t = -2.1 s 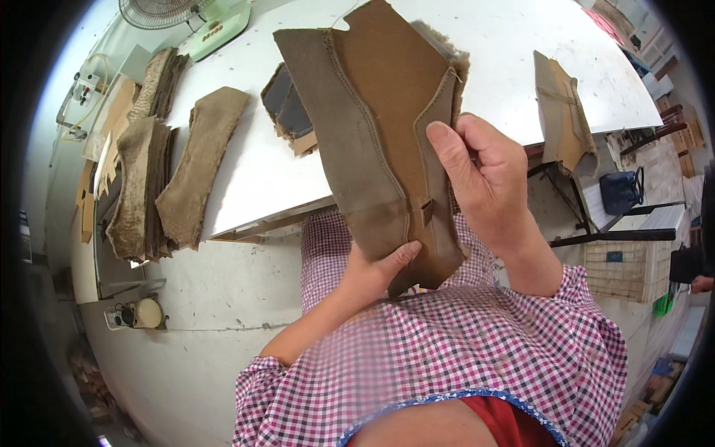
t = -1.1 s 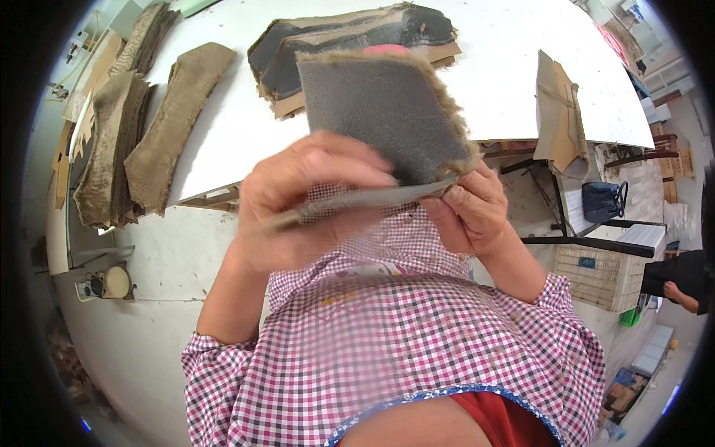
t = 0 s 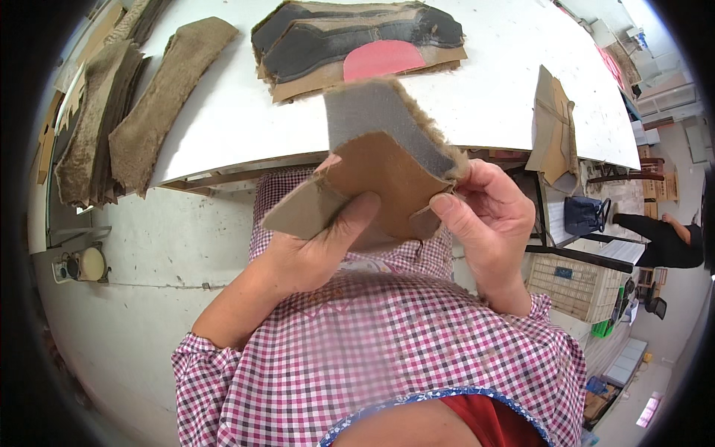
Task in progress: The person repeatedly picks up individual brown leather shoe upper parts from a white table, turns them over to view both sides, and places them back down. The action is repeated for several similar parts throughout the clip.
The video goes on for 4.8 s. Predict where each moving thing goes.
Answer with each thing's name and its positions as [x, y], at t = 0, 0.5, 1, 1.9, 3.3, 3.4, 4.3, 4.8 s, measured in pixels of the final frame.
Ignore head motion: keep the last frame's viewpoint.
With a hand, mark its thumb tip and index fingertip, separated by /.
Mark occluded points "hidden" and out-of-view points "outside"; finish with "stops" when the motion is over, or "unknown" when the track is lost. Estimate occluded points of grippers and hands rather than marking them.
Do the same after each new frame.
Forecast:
brown leather shoe upper with fur lining: [374, 179] [383, 181] [405, 163] [384, 98] [371, 126] [371, 126] [173, 87] [163, 89]
left hand: [370, 201]/[376, 166] [371, 181]/[362, 135] [374, 197]/[381, 145] [350, 147]/[341, 116] [344, 130]/[326, 85] [335, 128]/[316, 84] [157, 73]/[151, 89] [305, 42]/[294, 32]
right hand: [436, 202]/[443, 171] [445, 192]/[448, 171] [479, 182]/[481, 149] [477, 40]/[472, 39] [441, 125]/[454, 92] [445, 124]/[459, 93] [477, 105]/[469, 97] [389, 41]/[383, 53]

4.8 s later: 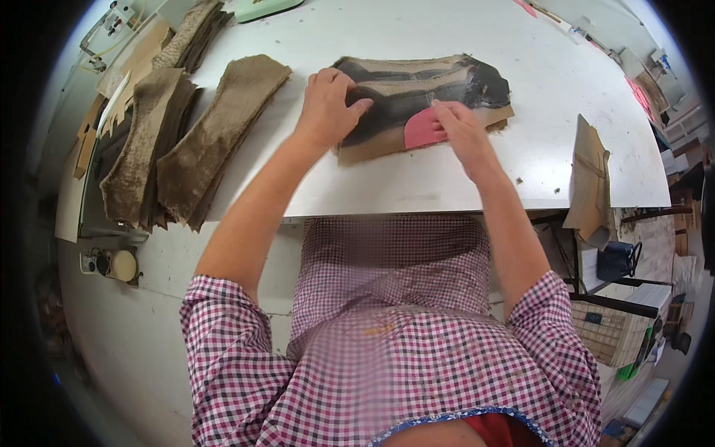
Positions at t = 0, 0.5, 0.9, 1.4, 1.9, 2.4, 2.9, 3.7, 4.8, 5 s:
brown leather shoe upper with pink heel patch: [419, 115] [410, 108] [371, 158] [391, 159] [414, 196] [407, 193] [407, 192] [402, 210] [417, 246] [407, 239]
brown fur lining with grey backing: hidden [431, 150] [425, 189] [470, 157] [475, 200] [457, 148] [473, 152] [454, 146] [453, 185] [465, 216]
left hand: [363, 100]/[352, 88] [401, 123]/[404, 110] [378, 128]/[421, 124] [387, 170]/[410, 165] [374, 226]/[410, 190] [387, 216]/[418, 190] [392, 234]/[421, 205] [327, 196]/[376, 167] [357, 239]/[391, 215] [345, 220]/[383, 195]
right hand: [442, 105]/[435, 114] [449, 129]/[447, 124] [467, 200]/[446, 188] [471, 183]/[469, 167] [448, 179]/[435, 182] [477, 205]/[484, 189] [472, 227]/[476, 215] [479, 230]/[485, 225] [438, 187]/[423, 181] [448, 175]/[441, 167]

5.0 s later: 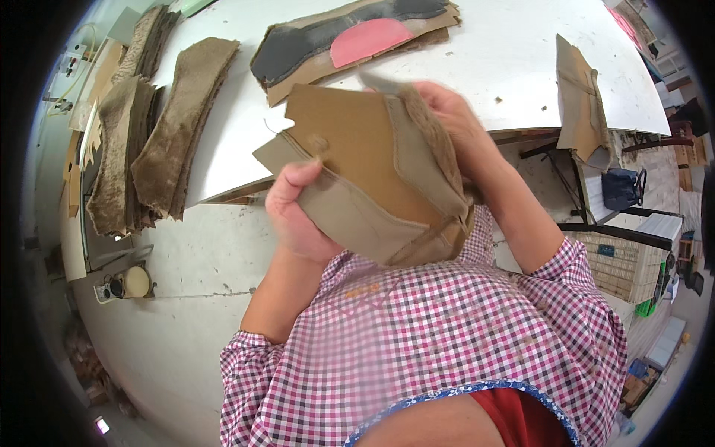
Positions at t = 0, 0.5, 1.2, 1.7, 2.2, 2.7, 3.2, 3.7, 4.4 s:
brown leather shoe upper with pink heel patch: [369, 173] [341, 171] [357, 176] [363, 178] [376, 186] [402, 173] [407, 134] [368, 128] [325, 127]
brown fur lining with grey backing: [436, 140] [391, 91] [379, 84] [386, 98] [393, 113] [413, 100] [481, 183] [468, 155] [435, 121]
left hand: [296, 166]/[334, 131] [274, 164]/[309, 116] [299, 174]/[330, 138] [323, 175]/[353, 140] [339, 174]/[378, 150] [350, 169]/[386, 141] [423, 239]/[433, 194] [379, 225]/[395, 170] [361, 194]/[361, 169]
right hand: [408, 99]/[405, 95] [421, 180]/[432, 153] [420, 168]/[435, 148] [422, 164]/[435, 154] [428, 171]/[445, 166] [455, 138]/[472, 158] [475, 37]/[434, 47] [470, 111]/[450, 118] [482, 103]/[484, 88]

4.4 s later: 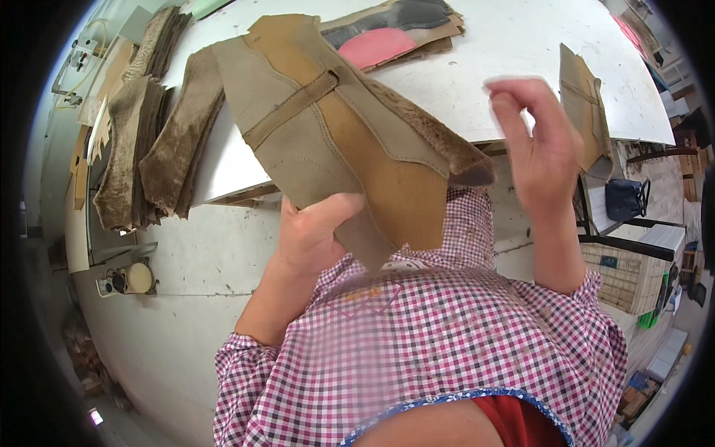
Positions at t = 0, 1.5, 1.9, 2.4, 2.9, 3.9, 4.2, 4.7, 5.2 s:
brown leather shoe upper with pink heel patch: [324, 134] [338, 123] [337, 126] [350, 121] [380, 115] [417, 94] [423, 59] [331, 152] hidden
brown fur lining with grey backing: [430, 129] [417, 127] [421, 128] [427, 115] [458, 66] [507, 8] [394, 4] [404, 116] [400, 126]
left hand: [358, 199]/[358, 175] [386, 192]/[380, 162] [394, 202]/[383, 164] [404, 203]/[396, 173] [423, 211]/[414, 182] [388, 204]/[377, 171] [303, 119]/[311, 85] [396, 160]/[386, 143] [323, 107]/[316, 116]
right hand: [476, 111]/[479, 96] [433, 189]/[441, 176] [434, 186]/[439, 171] [438, 175]/[441, 164] [450, 149]/[449, 145] [515, 42]/[504, 57] [505, 13]/[471, 17] [416, 116]/[409, 94] [411, 131]/[404, 99]

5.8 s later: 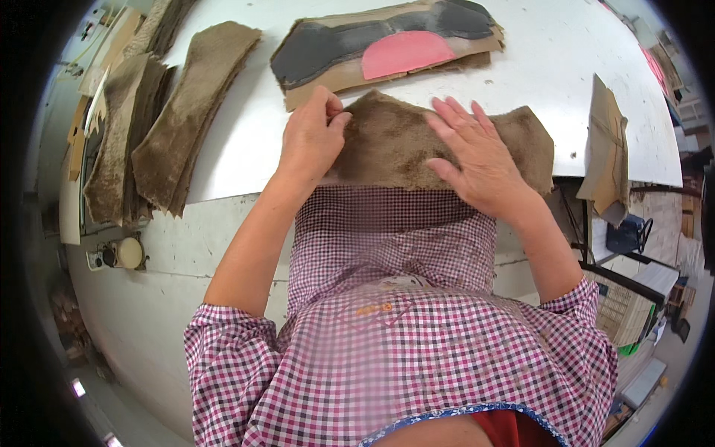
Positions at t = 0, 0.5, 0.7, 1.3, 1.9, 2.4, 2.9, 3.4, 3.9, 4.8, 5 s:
brown fur lining with grey backing: [425, 148] [452, 150] [454, 148] [454, 157] [205, 73] [190, 111] stops
brown leather shoe upper with pink heel patch: [389, 47] [389, 47] [389, 47] [389, 47] [389, 47] [389, 47] [408, 41] [421, 64] [375, 137] [382, 167] [387, 170]
brown fur lining with grey backing: hidden hidden hidden hidden hidden hidden [437, 78] [520, 149] [425, 138] [492, 176] [492, 172]
left hand: [343, 114]/[335, 115] [436, 127]/[427, 93] [428, 132]/[421, 93] [424, 133]/[416, 118] [188, 61]/[185, 74] [293, 39]/[279, 23] [417, 90]/[420, 85] [415, 74]/[404, 52] [390, 75]/[450, 75] [342, 192]/[385, 167] [351, 224]/[399, 182]
right hand: [430, 163]/[431, 117] [442, 160]/[448, 113] [480, 148]/[490, 103] [532, 155]/[536, 138] [522, 135]/[509, 123] [446, 86]/[432, 86] [431, 77]/[433, 82] [553, 154]/[538, 131] [503, 163]/[487, 120] [513, 149]/[504, 160] [501, 145]/[492, 155]

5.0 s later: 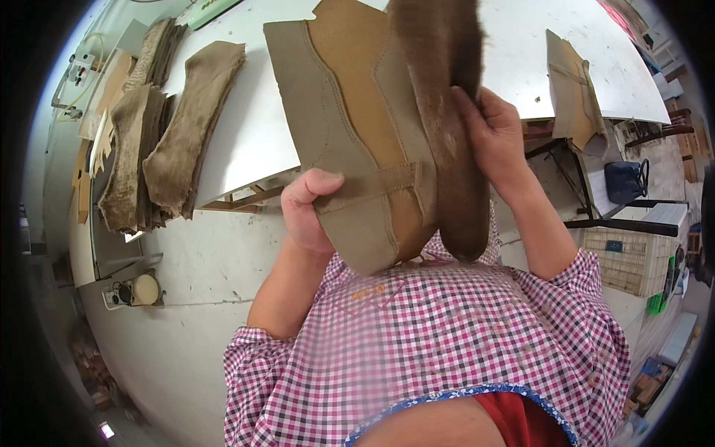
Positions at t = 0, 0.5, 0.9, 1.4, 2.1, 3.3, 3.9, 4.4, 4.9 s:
brown leather shoe upper with pink heel patch: [357, 140] [356, 138] [356, 121] [352, 119] [358, 151] [348, 174] [340, 171] [348, 175] [357, 179]
brown fur lining with grey backing: [449, 123] [435, 111] [421, 69] [423, 68] [390, 84] [377, 104] [375, 100] [369, 94] [369, 103]
left hand: [323, 176]/[362, 139] [342, 175]/[370, 135] [361, 187]/[395, 144] [388, 192]/[409, 146] [288, 124]/[318, 98] [274, 155]/[304, 113] [274, 167]/[305, 128] [301, 163]/[332, 136] [327, 170]/[355, 145]
right hand: [449, 96]/[447, 109] [456, 84]/[461, 65] [442, 137]/[445, 124] [453, 137]/[454, 131] [436, 163]/[438, 153] [425, 119]/[430, 94] [411, 179]/[419, 162] [406, 161]/[416, 148] [408, 156]/[422, 148]

